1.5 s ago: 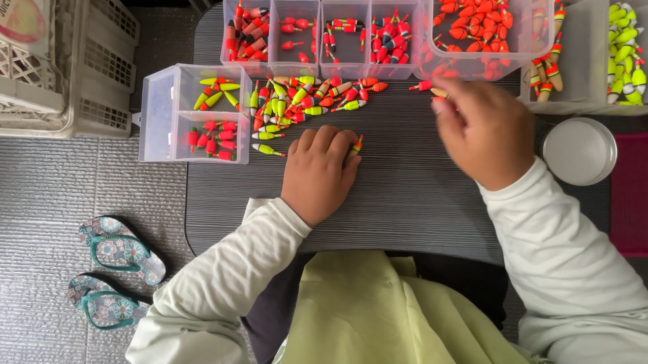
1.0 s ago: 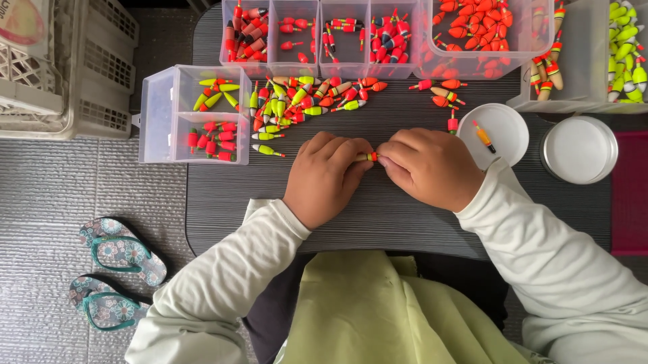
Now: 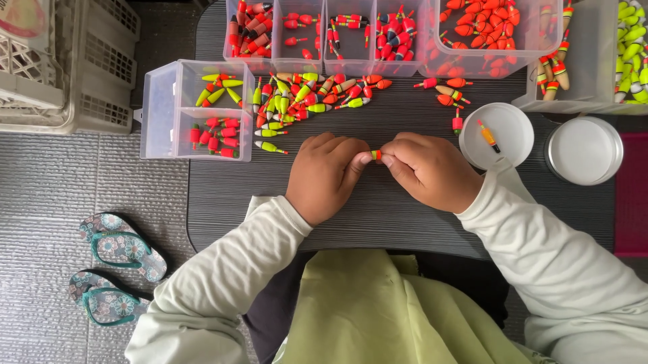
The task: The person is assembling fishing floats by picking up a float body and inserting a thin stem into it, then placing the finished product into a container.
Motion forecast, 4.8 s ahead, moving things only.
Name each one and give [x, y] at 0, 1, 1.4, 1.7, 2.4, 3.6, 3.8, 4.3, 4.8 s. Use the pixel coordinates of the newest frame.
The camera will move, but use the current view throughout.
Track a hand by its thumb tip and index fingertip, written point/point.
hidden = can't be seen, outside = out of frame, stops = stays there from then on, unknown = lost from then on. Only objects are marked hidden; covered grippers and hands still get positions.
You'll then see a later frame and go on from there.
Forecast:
tan float with red and yellow bands: [373, 155] [375, 154] [375, 153] [376, 153] [376, 151] [375, 153] [376, 156] [611, 22] hidden
left hand: [369, 154]/[367, 151] [371, 153]/[373, 147] [375, 157]/[374, 144] [373, 153]/[371, 148] [374, 155]/[374, 143] [377, 156]/[373, 146] [373, 154]/[370, 149] [369, 158]/[370, 129] [369, 160]/[374, 139]
right hand: [389, 154]/[387, 165] [393, 152]/[391, 162] [394, 152]/[393, 163] [393, 152]/[392, 163] [395, 151]/[391, 159] [391, 153]/[388, 154] [394, 156]/[388, 155] [622, 48]/[633, 40] [453, 131]/[471, 118]

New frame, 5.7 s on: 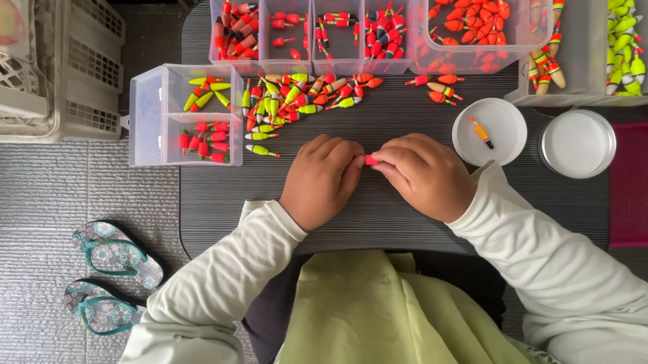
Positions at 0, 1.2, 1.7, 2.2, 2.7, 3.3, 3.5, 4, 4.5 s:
red barrel float with green end: [371, 160] [374, 158] [373, 159] [374, 159] [374, 160] [374, 159] [373, 158] [374, 158] [261, 138]
left hand: [364, 155]/[361, 155] [365, 158]/[364, 159] [363, 161]/[363, 158] [364, 163]/[363, 158] [364, 162]/[363, 159] [364, 159]/[363, 159] [364, 158]/[363, 158] [363, 158]/[361, 156] [246, 147]/[250, 143]

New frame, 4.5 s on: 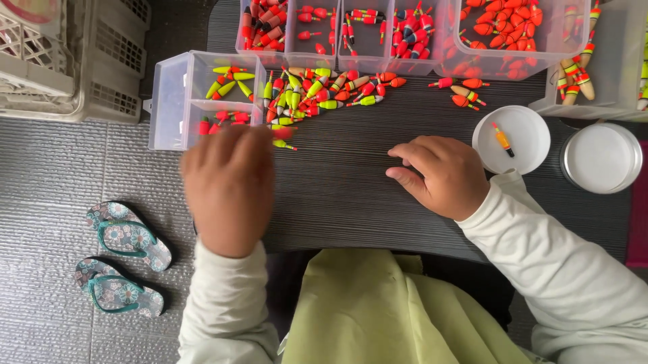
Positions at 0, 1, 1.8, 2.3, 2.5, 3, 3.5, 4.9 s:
neon yellow float with white end: [280, 144] hidden [389, 152] [396, 151] [391, 152] [391, 150] stops
left hand: [266, 140]/[271, 136] [381, 164]/[381, 162] [387, 157]/[389, 154] [389, 151]/[393, 153] [390, 157]/[391, 146] [391, 155]/[392, 143] [389, 156]/[392, 145] [388, 143]/[390, 152]
right hand: [388, 172]/[392, 152] [387, 173]/[389, 154] [403, 155]/[402, 152] [408, 152]/[405, 151] [410, 151]/[406, 152] [411, 151]/[405, 150] stops

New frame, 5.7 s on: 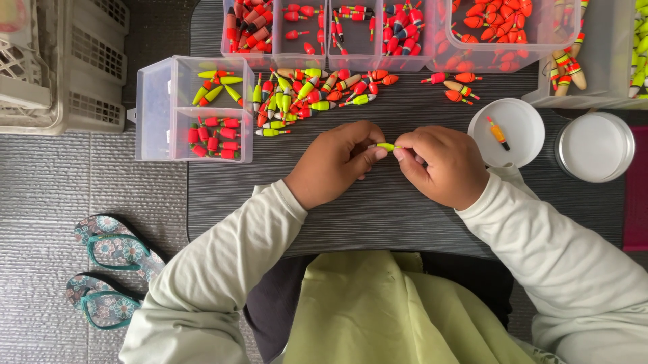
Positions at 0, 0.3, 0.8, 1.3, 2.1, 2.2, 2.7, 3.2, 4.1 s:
neon yellow float with white end: [322, 105] [322, 105] [322, 105] [322, 105] [346, 119] [349, 121] [365, 131] [397, 152] [395, 152]
left hand: [380, 151]/[384, 144] [376, 142]/[382, 147] [376, 143]/[382, 146] [377, 151]/[382, 142] [329, 124]/[333, 97] [324, 122]/[326, 98] [360, 138]/[366, 118] [381, 157]/[382, 153] [376, 155]/[381, 154]
right hand: [401, 148]/[396, 143] [401, 147]/[397, 144] [401, 147]/[397, 145] [400, 147]/[398, 145] [643, 49]/[625, 54] [640, 47]/[621, 54] [537, 85]/[549, 79] [406, 152]/[404, 145] [400, 154]/[409, 143]

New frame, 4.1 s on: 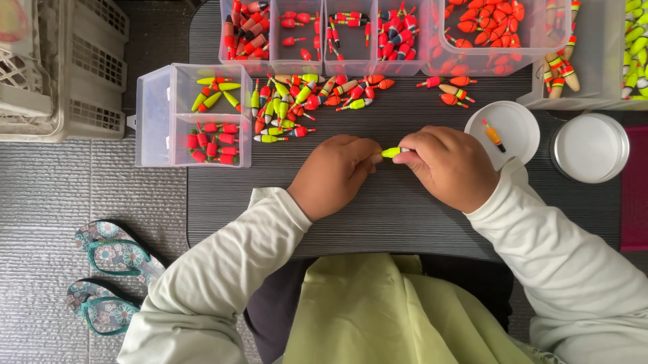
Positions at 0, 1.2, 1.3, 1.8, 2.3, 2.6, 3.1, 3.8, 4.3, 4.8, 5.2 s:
neon yellow float with white end: [392, 153] [389, 149] [390, 150] [390, 150] [391, 152] [391, 152] [392, 152] [392, 150] [394, 154] [466, 106] hidden
left hand: [373, 156]/[378, 155] [373, 152]/[378, 146] [374, 152]/[378, 146] [374, 154]/[379, 148] [373, 154]/[379, 149] [373, 153]/[379, 149] [374, 154]/[378, 150] [376, 151]/[380, 149] [377, 153]/[381, 149] [330, 114]/[329, 90] [308, 116]/[310, 82]
right hand: [397, 154]/[405, 144] [394, 154]/[400, 140] [396, 153]/[404, 144] [396, 154]/[403, 143] [396, 155]/[402, 145] [396, 154]/[401, 142] [397, 155]/[401, 143] [396, 153]/[400, 139] [393, 160]/[400, 146] [471, 116]/[488, 112] outside

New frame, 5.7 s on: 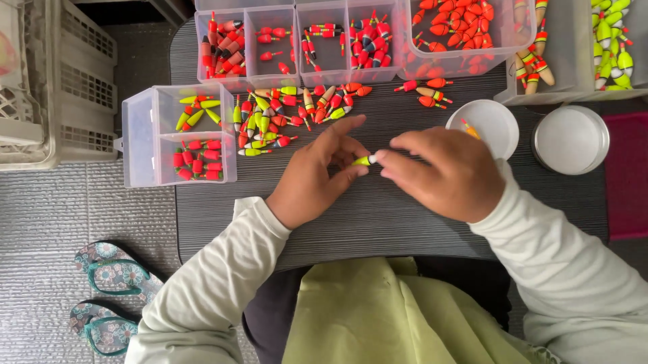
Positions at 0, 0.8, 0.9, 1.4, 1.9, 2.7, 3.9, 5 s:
left hand: [359, 173]/[361, 119] [359, 163]/[364, 155] [359, 163]/[364, 154] [360, 164]/[363, 155] [358, 164]/[363, 154] [356, 163]/[359, 154] [357, 163]/[363, 162] [357, 164]/[363, 160]
right hand: [389, 166]/[384, 152] [380, 162]/[382, 149] [378, 165]/[387, 151] [380, 164]/[386, 150] [381, 163]/[388, 148] [377, 166]/[382, 143] stops

